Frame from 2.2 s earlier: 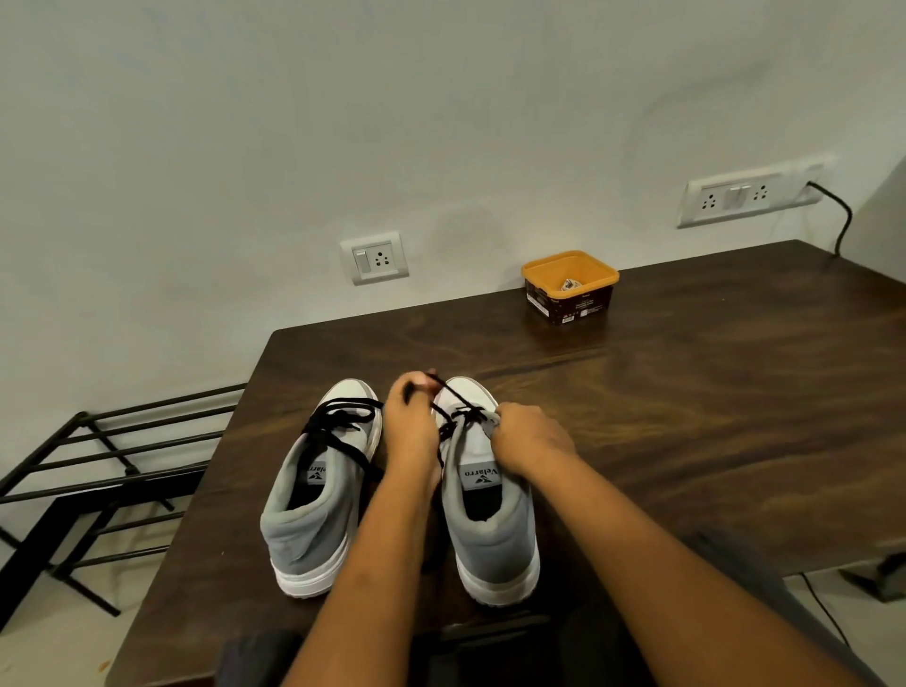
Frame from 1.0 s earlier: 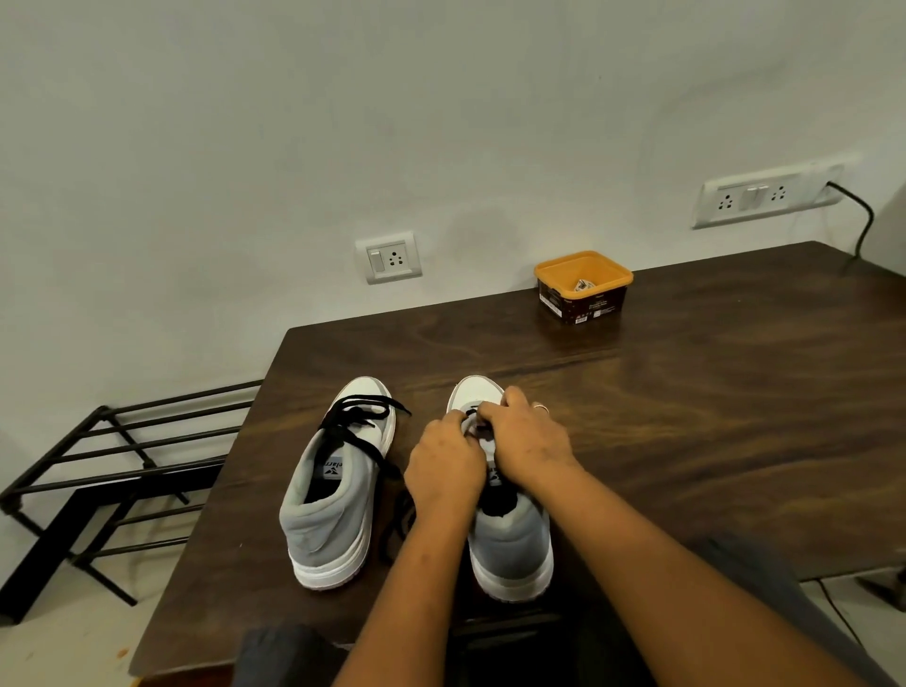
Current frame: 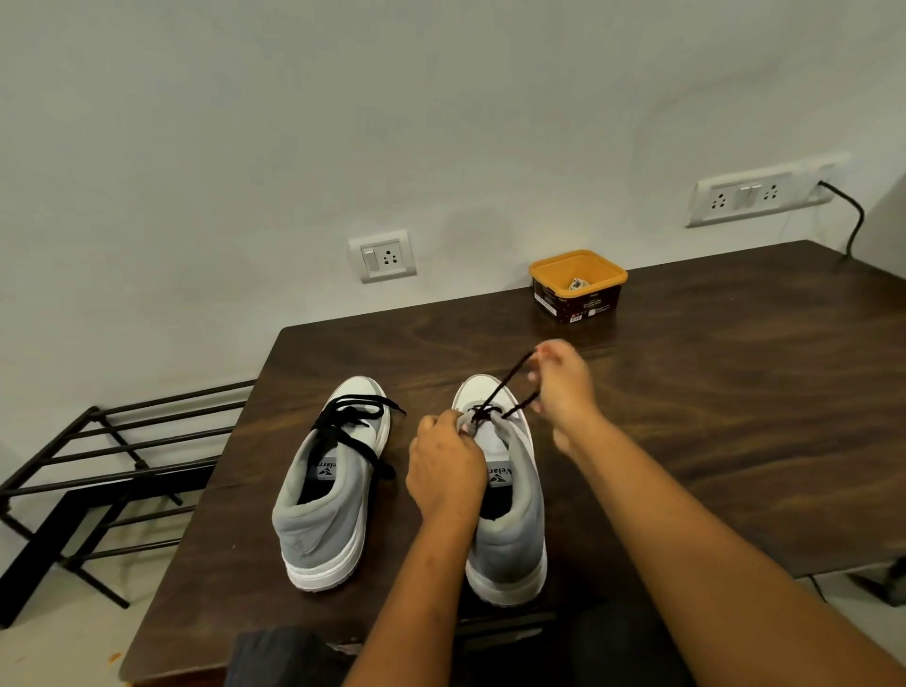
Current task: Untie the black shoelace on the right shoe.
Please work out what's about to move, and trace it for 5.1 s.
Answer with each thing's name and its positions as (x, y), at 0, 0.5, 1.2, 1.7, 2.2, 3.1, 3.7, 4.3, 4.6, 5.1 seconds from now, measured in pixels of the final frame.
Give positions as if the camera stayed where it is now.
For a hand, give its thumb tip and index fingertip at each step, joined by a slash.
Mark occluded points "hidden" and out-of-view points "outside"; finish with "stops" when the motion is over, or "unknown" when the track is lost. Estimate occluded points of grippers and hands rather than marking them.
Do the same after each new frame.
grey and white sneaker: (501, 492) (500, 492) (500, 491) (500, 491) (495, 491) (494, 487) (517, 491) (517, 489) (518, 492) (519, 481)
black shoelace: (498, 401) (476, 422) (488, 413) (526, 407) (526, 429) (461, 402) (498, 420) (464, 430) (406, 467) (471, 410)
left hand: (457, 420)/(461, 415) (456, 424)/(460, 418) (457, 422)/(462, 422) (454, 420)/(458, 422) (467, 413)/(474, 402) (441, 405)/(452, 395) (476, 408)/(483, 409) (465, 390)/(458, 400) (489, 405)/(483, 406) (457, 370)/(463, 382)
right hand: (544, 348)/(526, 353) (479, 420)/(481, 416) (485, 386)/(490, 390) (534, 338)/(525, 354) (527, 402)/(520, 385) (492, 413)/(496, 413) (514, 422)/(512, 423) (522, 419)/(518, 411) (517, 420)/(513, 411) (524, 415)/(524, 404)

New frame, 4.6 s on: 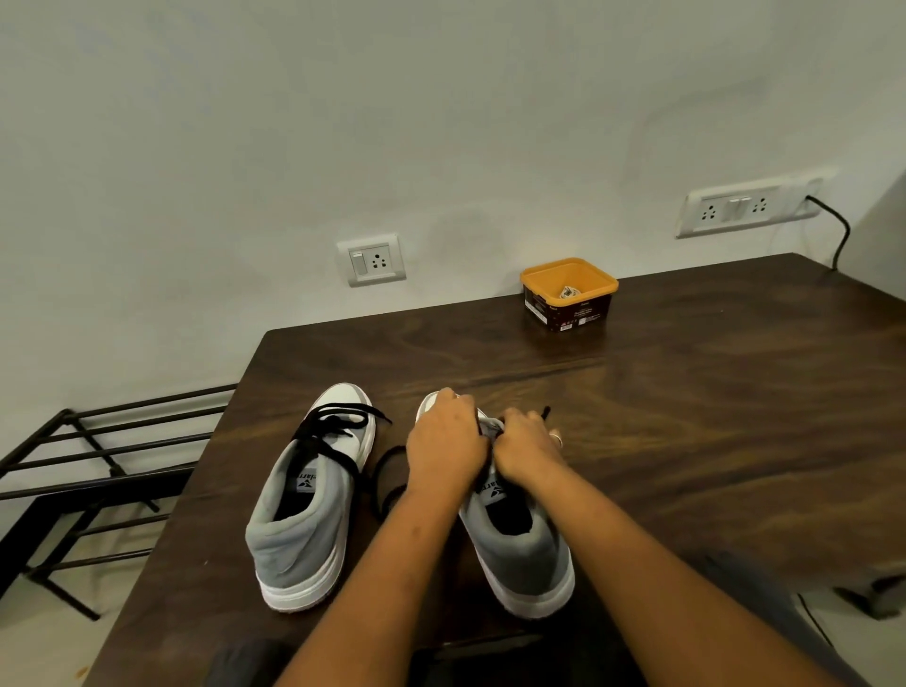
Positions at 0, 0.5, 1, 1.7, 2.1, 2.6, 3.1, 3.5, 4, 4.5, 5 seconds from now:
grey and white sneaker: (504, 507) (505, 496) (506, 497) (509, 501) (510, 499) (506, 494) (507, 494) (508, 496) (506, 496) (489, 496) (490, 497)
black shoelace: (388, 482) (457, 423) (437, 449) (481, 422) (457, 427) (436, 455) (435, 448) (394, 463) (494, 414) (503, 405) (476, 421)
left hand: (476, 416)/(470, 418) (444, 381)/(449, 393) (435, 381)/(428, 398) (466, 415)/(481, 417) (444, 398)/(451, 400) (414, 386)/(423, 395) (420, 454)/(405, 453) (488, 448)/(468, 421) (464, 425)/(464, 418) (447, 426)/(452, 421) (456, 424)/(464, 415)
right hand: (504, 433)/(500, 423) (512, 427)/(512, 415) (515, 428)/(514, 414) (511, 427)/(506, 412) (510, 428)/(507, 413) (512, 421)/(508, 414) (520, 427)/(484, 400) (491, 431)/(479, 413) (503, 424)/(505, 423) (543, 373)/(534, 385) (471, 421)/(470, 409)

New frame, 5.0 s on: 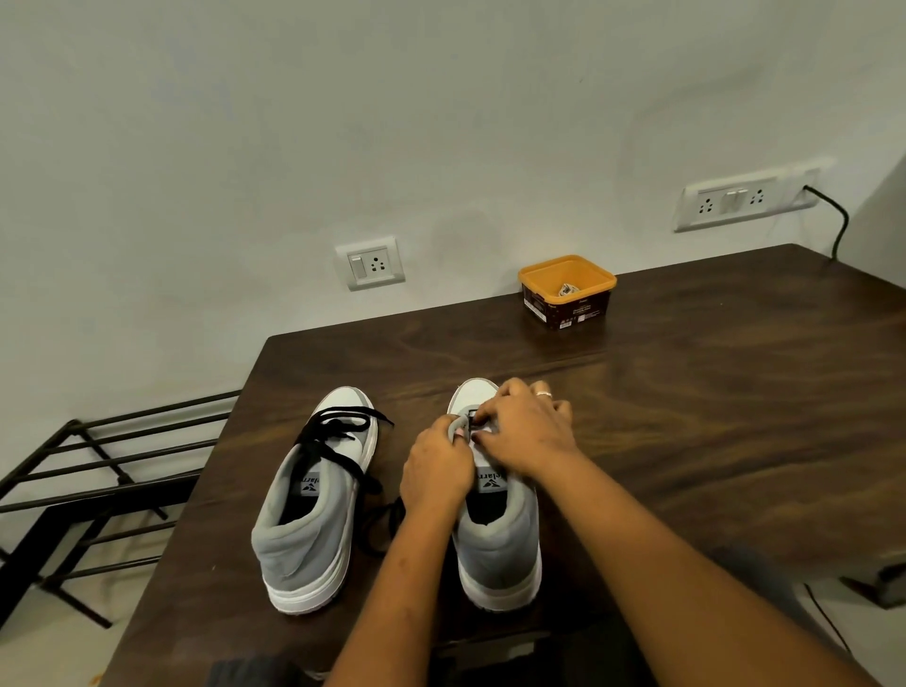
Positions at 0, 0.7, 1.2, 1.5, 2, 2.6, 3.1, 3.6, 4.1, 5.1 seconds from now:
black shoelace: (477, 421) (498, 394) (476, 419) (477, 412) (515, 425) (477, 417) (506, 396) (528, 437) (496, 418) (515, 423)
left hand: (457, 424)/(465, 415) (450, 424)/(458, 419) (452, 424)/(462, 417) (450, 423)/(462, 417) (450, 422)/(456, 419) (448, 423)/(452, 420) (444, 422)/(448, 423) (452, 425)/(450, 407) (456, 431)/(456, 417) (449, 446)/(452, 428)
right hand: (471, 421)/(471, 409) (555, 353)/(537, 347) (475, 419)/(469, 412) (477, 396)/(478, 403) (492, 364)/(496, 381) (478, 416)/(475, 416) (520, 349)/(510, 348) (532, 369)/(524, 365) (498, 410)/(492, 410) (508, 388)/(506, 390)

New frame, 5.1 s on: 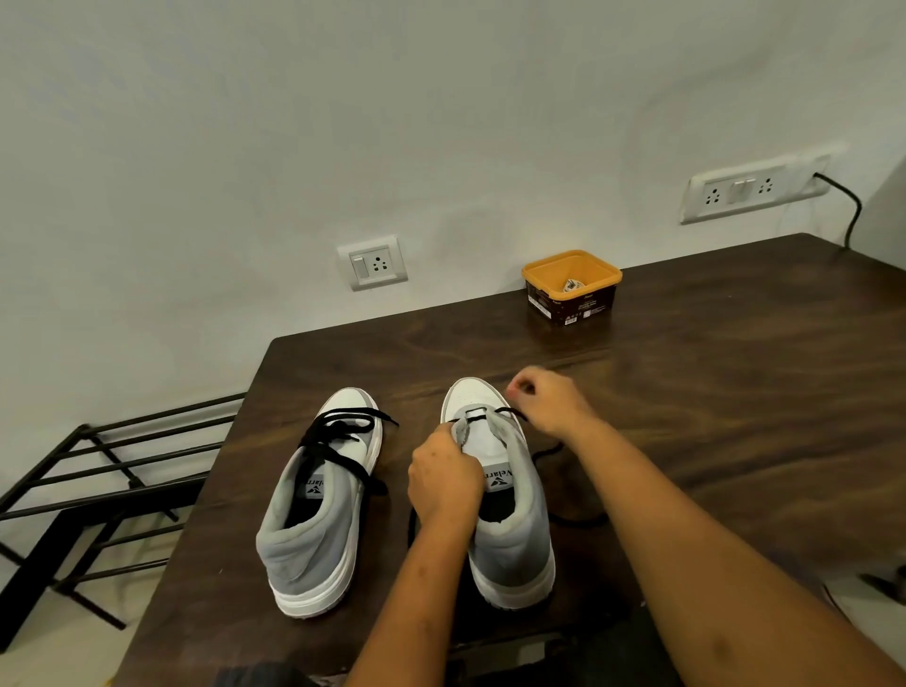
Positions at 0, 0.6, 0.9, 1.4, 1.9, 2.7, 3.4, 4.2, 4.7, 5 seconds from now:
grey and white sneaker: (501, 494) (501, 492) (503, 493) (501, 493) (499, 492) (498, 492) (471, 481) (454, 459) stops
black shoelace: (521, 422) (543, 417) (547, 418) (532, 436) (570, 432) (589, 441) (579, 441) (585, 458) (558, 474) (545, 485)
left hand: (454, 447)/(457, 428) (448, 449)/(454, 435) (452, 451)/(458, 430) (448, 451)/(454, 438) (448, 447)/(454, 432) (447, 452)/(449, 436) (424, 433)/(428, 421) (551, 430)/(566, 411) (574, 520)/(529, 441) (544, 473)/(564, 465)
right hand: (513, 386)/(511, 388) (591, 333)/(578, 333) (556, 333)/(547, 337) (524, 369)/(518, 386) (638, 320)/(623, 325) (523, 385)/(511, 396) (598, 323)/(590, 327) (578, 473)/(584, 412) (566, 511)/(557, 501) (529, 467)/(523, 450)

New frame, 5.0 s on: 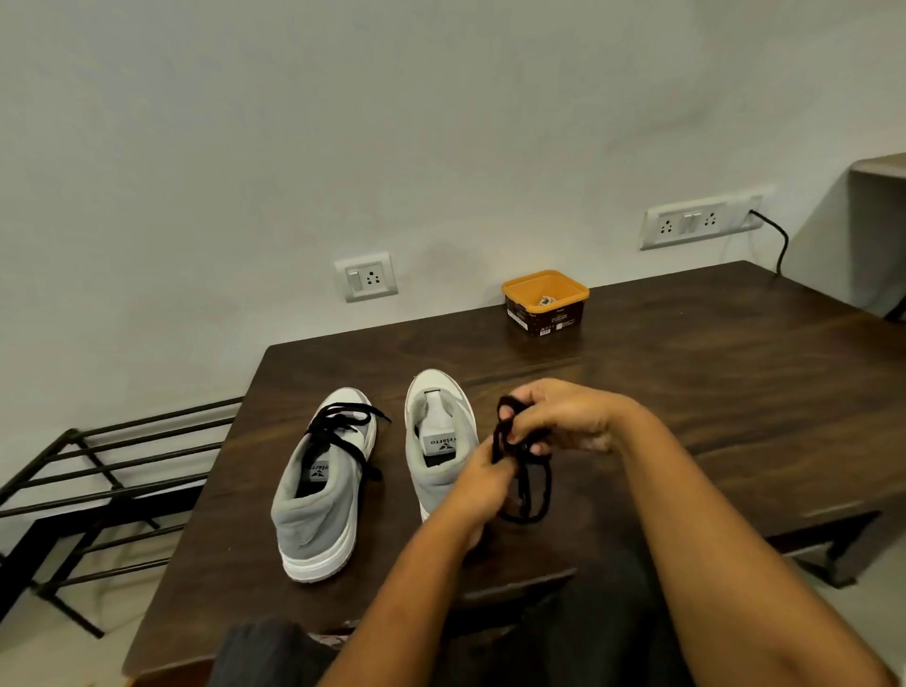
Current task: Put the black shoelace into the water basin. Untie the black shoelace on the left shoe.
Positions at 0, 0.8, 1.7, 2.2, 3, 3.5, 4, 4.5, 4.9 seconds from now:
grey and white sneaker: (440, 450) (440, 450) (440, 450) (440, 450) (440, 450) (437, 452) (443, 452) (515, 450) (494, 447)
grey and white sneaker: (321, 484) (321, 484) (321, 484) (321, 484) (321, 484) (321, 469) (334, 481) (402, 513) (424, 524)
black shoelace: (521, 456) outside outside hidden hidden hidden hidden hidden hidden
black shoelace: (343, 426) (343, 426) (343, 426) (343, 426) (343, 426) (343, 426) (343, 426) (343, 426) (406, 455)
left hand: (520, 449)/(536, 441) outside outside outside (248, 567)/(237, 537) (331, 511)/(320, 470) (348, 503)/(339, 482) (438, 539)/(412, 538) (391, 485)/(381, 461)
right hand: (508, 441)/(502, 425) outside outside outside (335, 561)/(310, 562) (425, 483)/(416, 454) (439, 477)/(437, 460) (521, 476)/(511, 455) (422, 461)/(401, 431)

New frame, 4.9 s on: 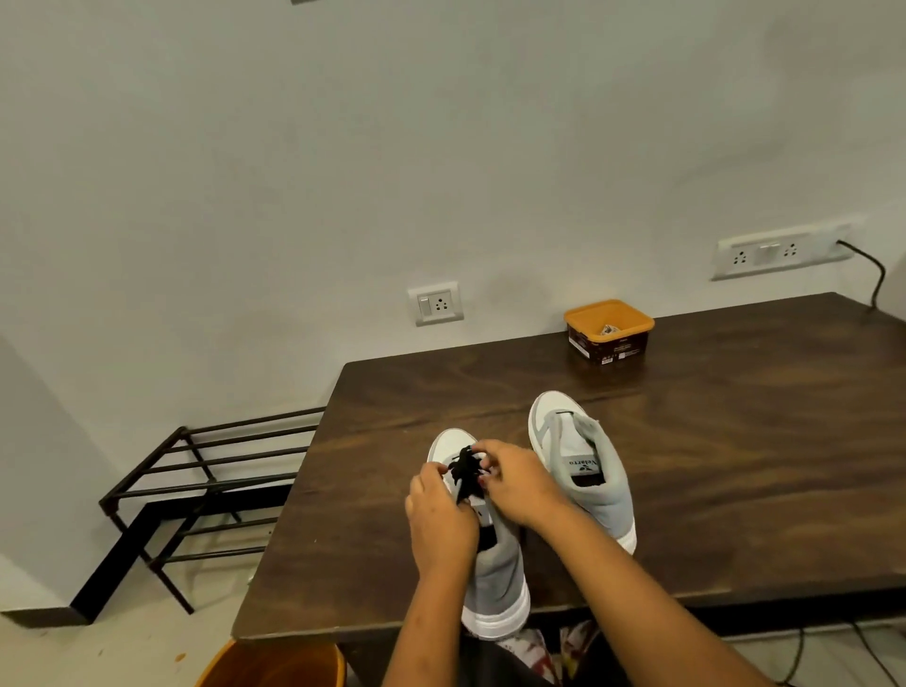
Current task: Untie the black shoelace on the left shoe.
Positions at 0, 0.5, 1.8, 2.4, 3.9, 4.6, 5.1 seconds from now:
black shoelace: (469, 469) (473, 467) (480, 467) (487, 453) (511, 455) (473, 462) (469, 466)
left hand: (459, 493)/(450, 471) (440, 487)/(438, 457) (443, 486)/(451, 465) (444, 484)/(455, 477) (471, 470)/(467, 481) (453, 462)/(457, 450) (436, 466)/(450, 456)
right hand: (487, 474)/(468, 445) (476, 465)/(483, 485) (533, 419)/(528, 420) (677, 252)/(676, 256) (549, 356)/(534, 356) (477, 465)/(466, 445) (474, 457)/(478, 465)

